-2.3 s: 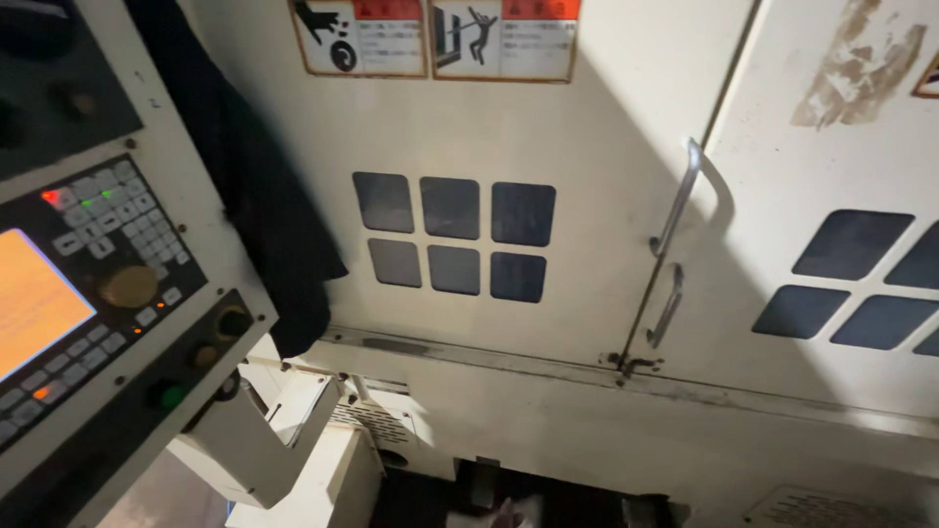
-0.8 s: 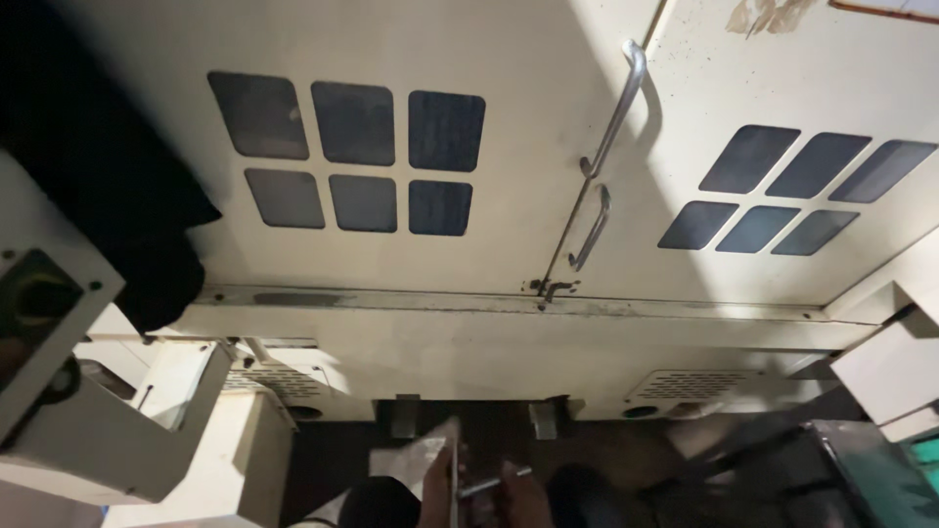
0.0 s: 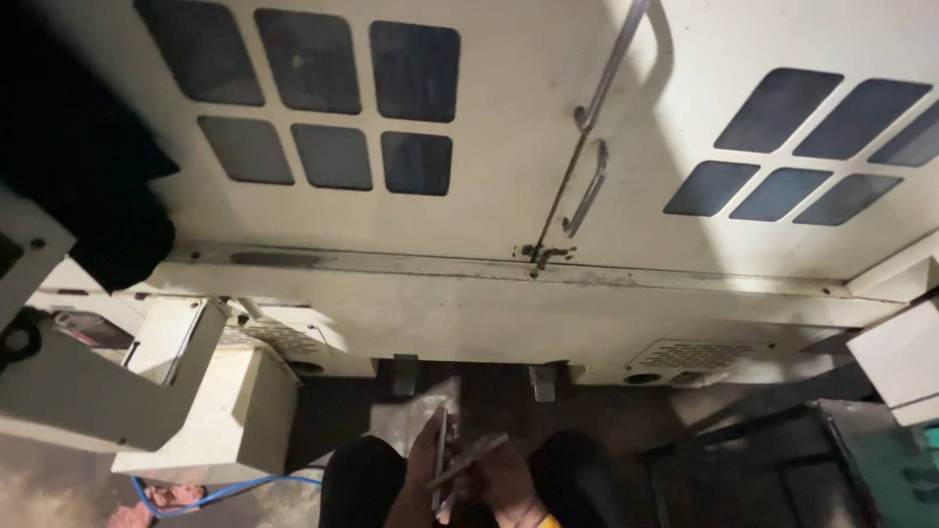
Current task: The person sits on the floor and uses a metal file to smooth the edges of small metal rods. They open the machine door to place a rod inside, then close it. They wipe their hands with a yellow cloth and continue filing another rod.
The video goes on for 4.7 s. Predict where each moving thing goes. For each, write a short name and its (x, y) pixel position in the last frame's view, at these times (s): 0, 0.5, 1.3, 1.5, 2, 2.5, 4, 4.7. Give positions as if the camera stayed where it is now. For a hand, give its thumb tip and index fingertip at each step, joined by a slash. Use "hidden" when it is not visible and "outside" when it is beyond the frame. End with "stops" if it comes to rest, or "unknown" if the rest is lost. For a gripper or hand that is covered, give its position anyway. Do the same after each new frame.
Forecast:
short steel rod: (440, 459) (434, 472) (431, 475) (434, 464) (472, 412) (479, 329) (452, 470) (503, 468)
short steel rod: (468, 461) (472, 476) (469, 461) (472, 455) (510, 403) (518, 318) (502, 457) outside
left hand: (437, 415)/(457, 424) (434, 423)/(452, 439) (428, 424)/(443, 438) (429, 416)/(445, 426) (452, 364)/(471, 367) (439, 278)/(472, 278) (399, 379)/(444, 398) (462, 379)/(503, 396)
right hand: (489, 443)/(478, 439) (487, 447)/(470, 449) (485, 445)/(474, 445) (486, 437)/(468, 446) (521, 393)/(506, 400) (544, 303)/(543, 302) (533, 482)/(542, 445) outside/(667, 496)

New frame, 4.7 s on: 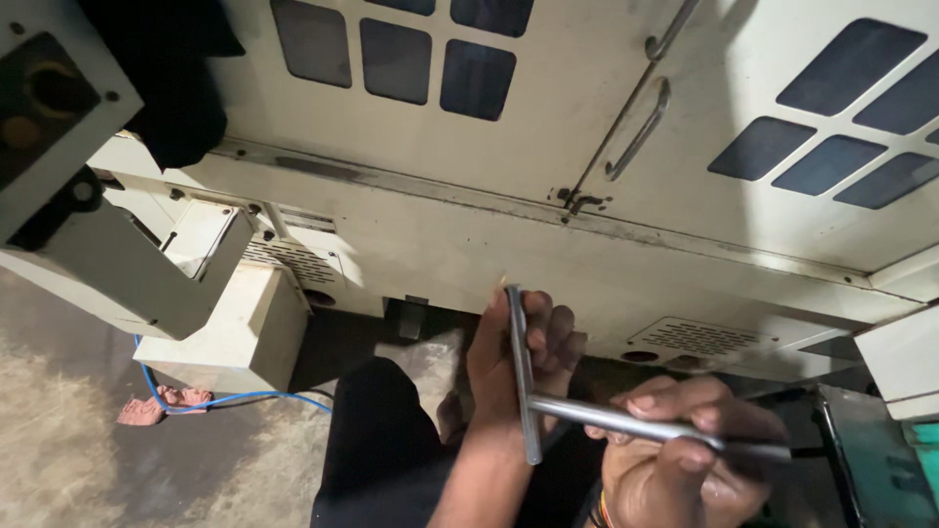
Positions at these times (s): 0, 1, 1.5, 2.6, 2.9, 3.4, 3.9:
short steel rod: (524, 374) (499, 368) (494, 366) (477, 353) (497, 362) (481, 361) (472, 357)
short steel rod: (657, 430) (608, 373) (564, 365) (606, 393) (556, 369) (544, 366) (574, 353)
left hand: (495, 290)/(533, 309) (462, 291)/(503, 303) (447, 291)/(480, 303) (441, 285)/(472, 292) (463, 285)/(496, 298) (444, 285)/(477, 297) (435, 284)/(467, 292)
right hand: (675, 440)/(683, 402) (655, 351)/(641, 344) (617, 338)/(611, 327) (617, 393)/(638, 373) (598, 350)/(595, 340) (586, 341)/(583, 332) (602, 339)/(605, 333)

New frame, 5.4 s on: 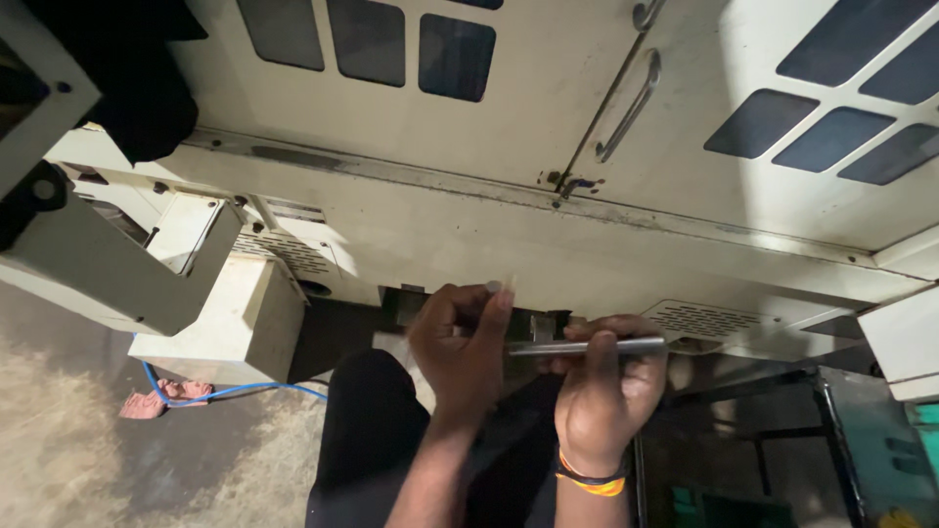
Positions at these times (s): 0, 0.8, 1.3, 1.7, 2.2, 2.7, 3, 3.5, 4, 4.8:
short steel rod: (493, 290) (450, 316) (418, 333) (434, 368) (445, 391) (444, 393) (436, 392) (447, 351) (455, 350) (447, 383)
short steel rod: (584, 348) (463, 383) (545, 339) (519, 368) (496, 384) (503, 388) (487, 369) (514, 353) (552, 359) (513, 366)
left hand: (500, 292)/(491, 300) (407, 275)/(422, 280) (398, 274)/(410, 276) (438, 322)/(441, 330) (450, 348)/(450, 357) (451, 344)/(450, 358) (449, 344)/(444, 360) (454, 348)/(443, 345) (461, 350)/(455, 342) (430, 342)/(432, 346)
right hand: (605, 337)/(611, 328) (454, 391)/(447, 382) (545, 327)/(551, 318) (540, 347)/(535, 348) (498, 353)/(497, 344) (504, 359)/(503, 368) (485, 372)/(483, 363) (527, 357)/(527, 345) (567, 348)/(559, 344) (527, 354)/(522, 356)

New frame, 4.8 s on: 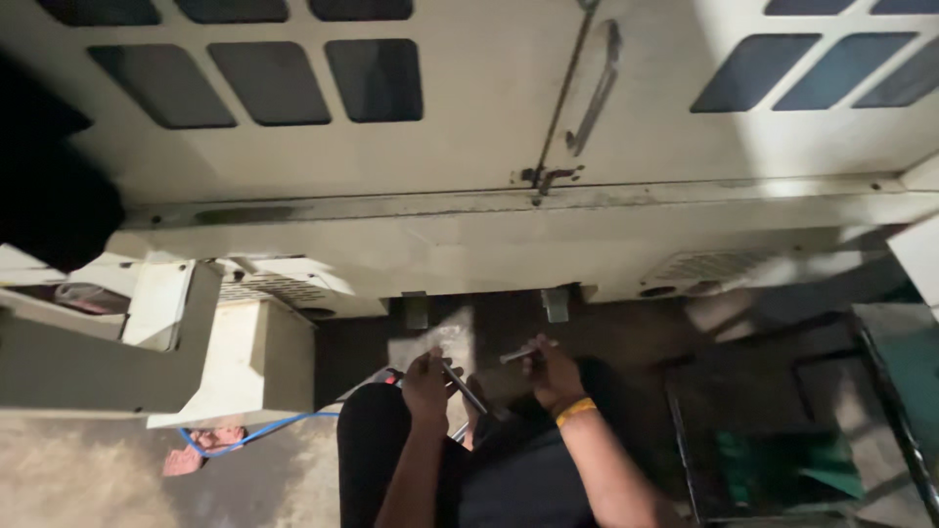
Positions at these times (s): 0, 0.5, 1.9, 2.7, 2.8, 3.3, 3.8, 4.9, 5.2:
short steel rod: (464, 387) (463, 385) (474, 391) (479, 396) (479, 395) (479, 394) (480, 394) (467, 406) (469, 405)
short steel rod: (528, 352) (515, 362) (506, 368) (510, 373) (509, 372) (507, 371) (510, 370) (515, 388) (508, 385)
left hand: (438, 351)/(441, 352) (435, 350)/(439, 351) (444, 353)/(452, 359) (447, 354)/(454, 360) (449, 355)/(456, 360) (450, 355)/(457, 361) (454, 350)/(458, 358) (444, 366)/(450, 368) (446, 368)/(451, 372)
right hand: (540, 337)/(536, 340) (526, 344)/(518, 347) (517, 351)/(507, 357) (519, 351)/(511, 356) (514, 354)/(508, 359) (516, 356)/(510, 361) (518, 354)/(515, 355) (516, 358)/(511, 367) (518, 358)/(510, 369)

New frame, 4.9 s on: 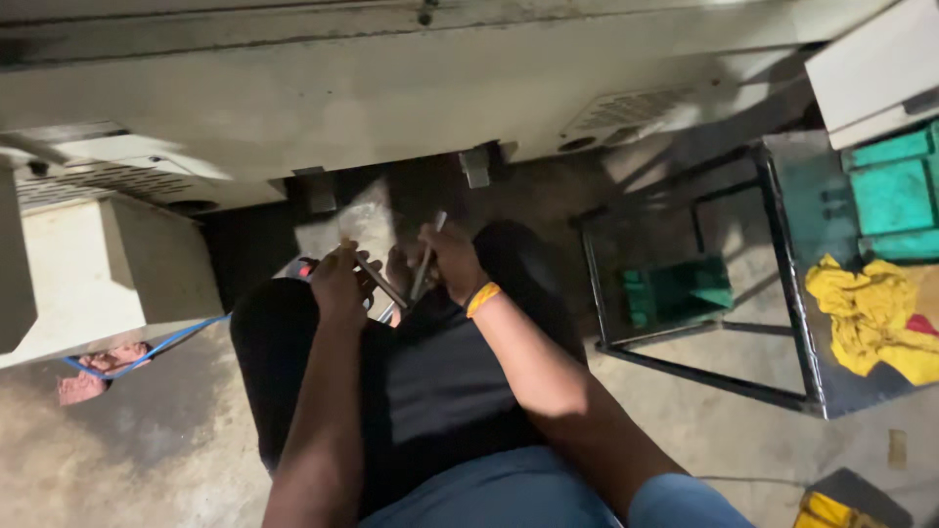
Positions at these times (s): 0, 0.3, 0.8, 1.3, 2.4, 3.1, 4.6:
short steel rod: (380, 282) (382, 280) (391, 270) (401, 268) (381, 283) (395, 277) (389, 258)
short steel rod: (427, 257) (419, 254) (425, 250) (426, 236) (425, 262) (432, 254) (425, 233)
left hand: (347, 243)/(356, 245) (349, 245)/(358, 249) (359, 237)/(367, 238) (369, 225)/(377, 242) (349, 247)/(359, 244) (365, 242)/(373, 243) (363, 218)/(372, 223)
right hand: (425, 225)/(420, 235) (427, 224)/(419, 237) (431, 225)/(426, 235) (442, 213)/(431, 226) (429, 227)/(422, 247) (439, 218)/(429, 229) (426, 202)/(421, 214)

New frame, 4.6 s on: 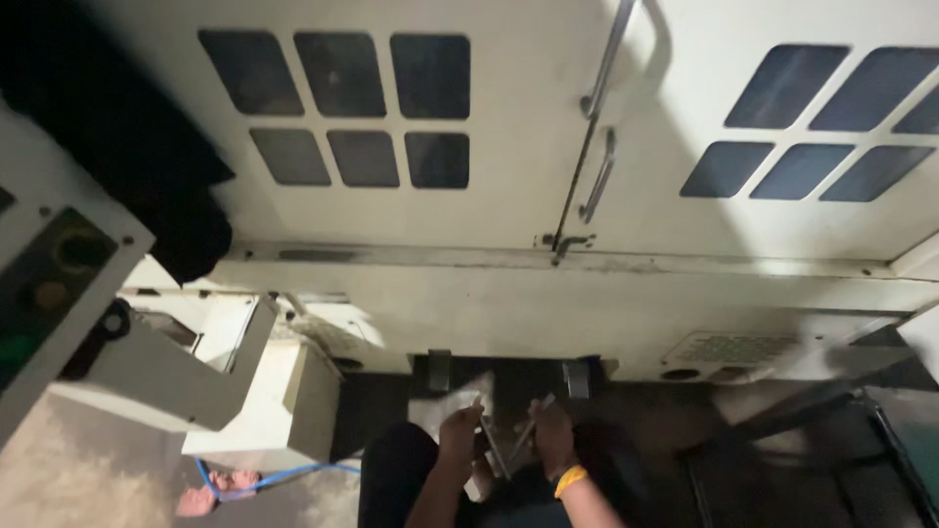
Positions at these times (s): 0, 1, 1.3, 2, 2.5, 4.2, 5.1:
short steel rod: (493, 443) (499, 436) (500, 435) (499, 441) (504, 443) (491, 319) (505, 207)
short steel rod: (528, 427) (534, 433) (534, 435) (520, 432) (522, 413) (545, 318) (605, 262)
cream sliding machine door with long handle: (374, 110) (374, 110) (374, 110) (374, 110) (374, 110) (374, 110) (308, 44)
cream sliding machine door with short handle: (770, 132) (770, 132) (770, 132) (770, 132) (770, 132) (770, 132) (850, 78)
left hand: (480, 401)/(485, 408) (485, 400)/(491, 407) (486, 399)/(493, 405) (487, 400)/(494, 404) (489, 393)/(493, 409) (485, 292)/(472, 251) (544, 160)/(534, 155)
right hand: (534, 398)/(528, 408) (543, 401)/(532, 414) (547, 403)/(537, 415) (541, 404)/(531, 413) (536, 391)/(526, 399) (575, 283)/(559, 289) (590, 235)/(595, 223)

